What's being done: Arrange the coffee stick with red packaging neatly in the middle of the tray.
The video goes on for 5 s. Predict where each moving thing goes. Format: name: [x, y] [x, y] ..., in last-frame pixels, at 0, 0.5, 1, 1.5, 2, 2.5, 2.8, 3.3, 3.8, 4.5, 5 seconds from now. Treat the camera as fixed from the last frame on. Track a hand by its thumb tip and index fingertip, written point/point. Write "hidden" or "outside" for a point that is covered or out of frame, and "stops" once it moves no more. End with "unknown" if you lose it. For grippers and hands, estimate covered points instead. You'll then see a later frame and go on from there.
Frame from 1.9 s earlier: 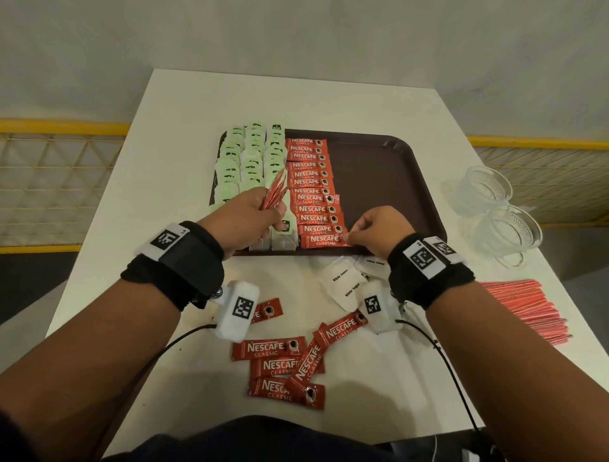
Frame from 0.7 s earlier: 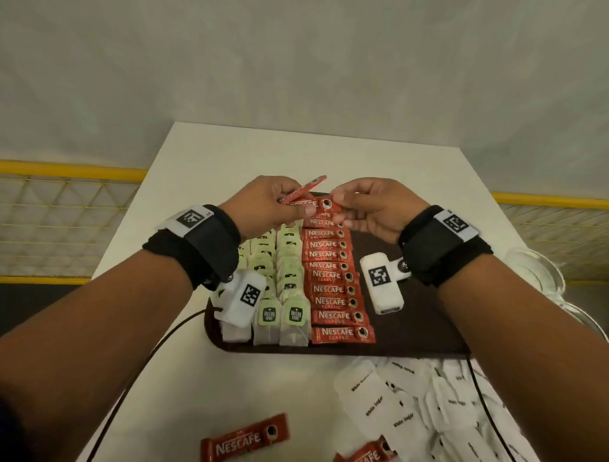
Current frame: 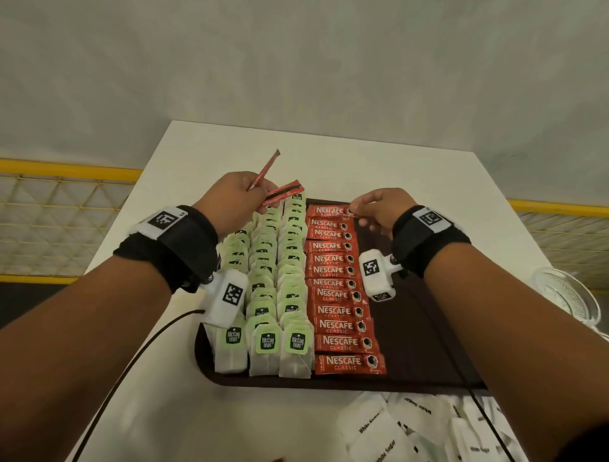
red coffee stick: [283, 193] [298, 206] [313, 212] [333, 211] [330, 215] stops
red coffee stick: [265, 170] [283, 186] [289, 177] [280, 175] [299, 195] [334, 221] [333, 235] stops
left hand: [264, 188]/[277, 197] [282, 196]/[294, 201] [295, 198]/[303, 204] [281, 182]/[290, 193] [282, 195]/[289, 214] [303, 204]/[305, 206] [299, 208]/[298, 206] [302, 226]/[300, 231] [305, 452]/[297, 442] outside outside
right hand: [353, 207]/[353, 209] [340, 187]/[349, 202] [335, 217]/[333, 208] [359, 213]/[359, 205] [353, 218]/[364, 220] [355, 219]/[358, 220] [352, 234]/[356, 241] [369, 226]/[382, 238] outside outside outside

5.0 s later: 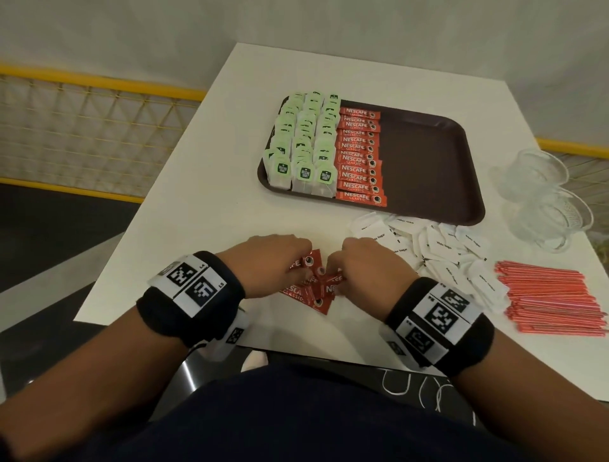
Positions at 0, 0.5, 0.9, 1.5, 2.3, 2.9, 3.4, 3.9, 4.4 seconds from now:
red coffee stick: [306, 260] [313, 257] [317, 247] [322, 245] [326, 157] [313, 101] [288, 68] [299, 80] [311, 92]
red coffee stick: [333, 277] [346, 263] [354, 256] [355, 247] [363, 181] [352, 124] [365, 123] [358, 128] [357, 120]
red coffee stick: [321, 286] hidden hidden hidden [346, 194] [345, 123] [318, 96] [323, 111] [356, 123]
bunch of red coffee sticks: [304, 291] [310, 284] [316, 266] [319, 255] [319, 165] [308, 110] [281, 74] [291, 87] [302, 100]
left hand: [311, 272]/[300, 266] [309, 301]/[316, 255] [311, 274]/[313, 253] [316, 254]/[311, 244] [348, 156]/[349, 162] [337, 104]/[330, 106] [302, 66]/[299, 72] [311, 78]/[310, 81] [323, 88]/[324, 89]
right hand: [331, 280]/[328, 270] [347, 264]/[351, 263] [356, 259]/[360, 257] [360, 251]/[362, 248] [363, 181]/[359, 183] [363, 132]/[367, 133] [387, 126]/[383, 129] [373, 129]/[379, 134] [373, 114]/[372, 114]

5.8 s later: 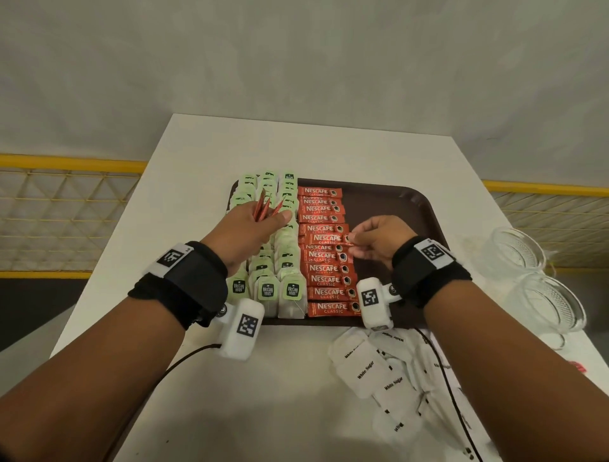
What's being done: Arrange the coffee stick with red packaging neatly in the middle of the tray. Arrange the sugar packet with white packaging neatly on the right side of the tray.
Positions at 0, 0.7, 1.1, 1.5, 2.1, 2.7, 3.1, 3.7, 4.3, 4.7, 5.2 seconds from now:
red coffee stick: [265, 208] [295, 230] [289, 228] [273, 223] [296, 247] [277, 234] [281, 262] [331, 277] [333, 281] stops
bunch of red coffee sticks: [260, 207] [289, 232] [284, 230] [268, 224] [293, 248] hidden hidden hidden hidden hidden hidden
red coffee stick: hidden [309, 234] [322, 244] [332, 253] [329, 254] [326, 254] [326, 254] [326, 254] hidden hidden hidden
red coffee stick: hidden hidden hidden hidden [309, 251] [328, 264] [329, 268] hidden hidden hidden hidden
left hand: [290, 208]/[278, 220] [313, 241]/[312, 242] [306, 238]/[303, 238] [284, 229]/[280, 238] [317, 266]/[316, 260] [292, 245]/[287, 252] [281, 250]/[291, 256] [303, 243]/[303, 248] [332, 260]/[328, 264] [380, 346]/[369, 345] [372, 371]/[351, 333]
right hand: [350, 238]/[351, 235] [317, 229]/[318, 230] [340, 247]/[341, 243] [352, 252]/[354, 253] [316, 245]/[318, 243] [348, 262]/[352, 262] [350, 254]/[362, 261] [355, 277]/[358, 274] [377, 268]/[390, 271] [449, 357]/[457, 363] [443, 451]/[458, 410]

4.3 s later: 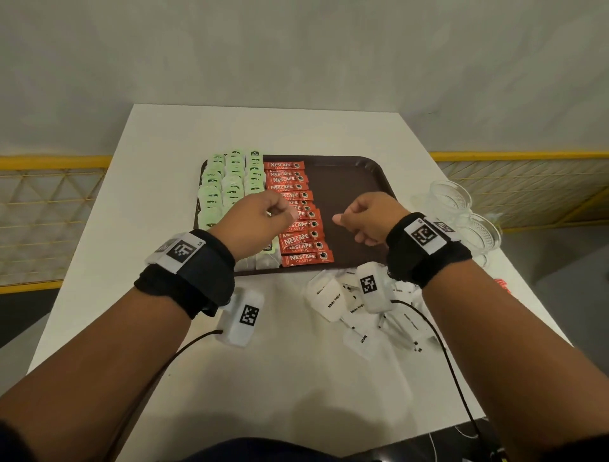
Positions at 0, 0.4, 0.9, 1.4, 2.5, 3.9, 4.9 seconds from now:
bunch of white sugar packets: [326, 293] [326, 293] [326, 293] [328, 294] [337, 272] [277, 177] [283, 164]
left hand: [295, 207]/[293, 213] [341, 274]/[334, 277] [339, 301]/[320, 275] [338, 311]/[310, 284] [334, 271]/[353, 267] [291, 164]/[276, 155] [299, 158]/[294, 144]
right hand: [335, 215]/[346, 218] [396, 275]/[402, 279] [397, 345]/[407, 318] [399, 342]/[399, 317] [363, 284]/[342, 265] [331, 155]/[335, 148] [303, 148]/[307, 154]

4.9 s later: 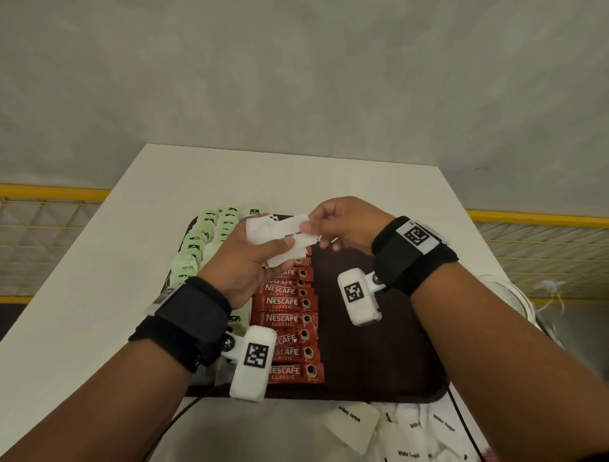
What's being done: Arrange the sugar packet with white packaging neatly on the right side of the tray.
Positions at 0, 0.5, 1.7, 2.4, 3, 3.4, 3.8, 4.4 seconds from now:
bunch of white sugar packets: [277, 238] [260, 242] [271, 232] [276, 234] [271, 241] [277, 242] [278, 239] [276, 246]
white sugar packet: [298, 233] [332, 236] [325, 228] stops
white sugar packet: hidden hidden hidden [301, 237] [328, 249] stops
white sugar packet: hidden hidden hidden hidden hidden hidden [323, 227] [326, 251]
left hand: [292, 240]/[290, 220] [272, 237]/[260, 219] [275, 230]/[270, 213] [290, 234]/[278, 216] [276, 242]/[274, 229] [283, 243]/[277, 226] [288, 235]/[283, 224] [281, 245]/[277, 229]
right hand: [302, 224]/[309, 229] [341, 238]/[345, 238] [337, 242]/[342, 241] [304, 237]/[307, 237] [334, 243]/[340, 243] [327, 225]/[342, 241] [327, 231]/[332, 227] [331, 247]/[344, 258]

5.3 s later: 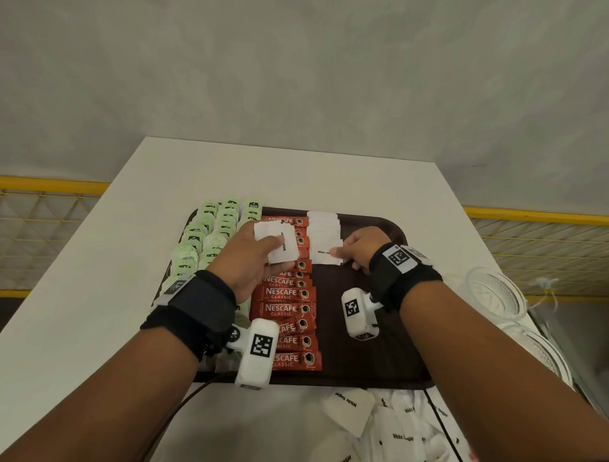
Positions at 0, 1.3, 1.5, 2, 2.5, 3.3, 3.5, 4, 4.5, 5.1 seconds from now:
bunch of white sugar packets: [277, 241] [282, 253] [291, 259] [291, 252] [280, 257] [280, 275] [286, 277] [294, 281] [333, 272] [328, 282]
white sugar packet: hidden hidden hidden [325, 277] [328, 265] [325, 255] stops
left hand: [282, 237]/[278, 225] [289, 256]/[286, 236] [300, 266]/[293, 240] [294, 261]/[289, 238] [282, 261]/[276, 240] [278, 270]/[285, 250] [286, 279]/[287, 259] [293, 280]/[296, 268] [296, 266]/[296, 258] [298, 285]/[299, 284]
right hand: [330, 249]/[343, 249] [333, 254]/[344, 264] [325, 226]/[337, 241] [335, 268]/[332, 263] [340, 264]/[344, 262] [343, 262]/[349, 258] [339, 270]/[345, 267] [330, 249]/[342, 260] [343, 271]/[347, 267] [341, 274]/[355, 277]

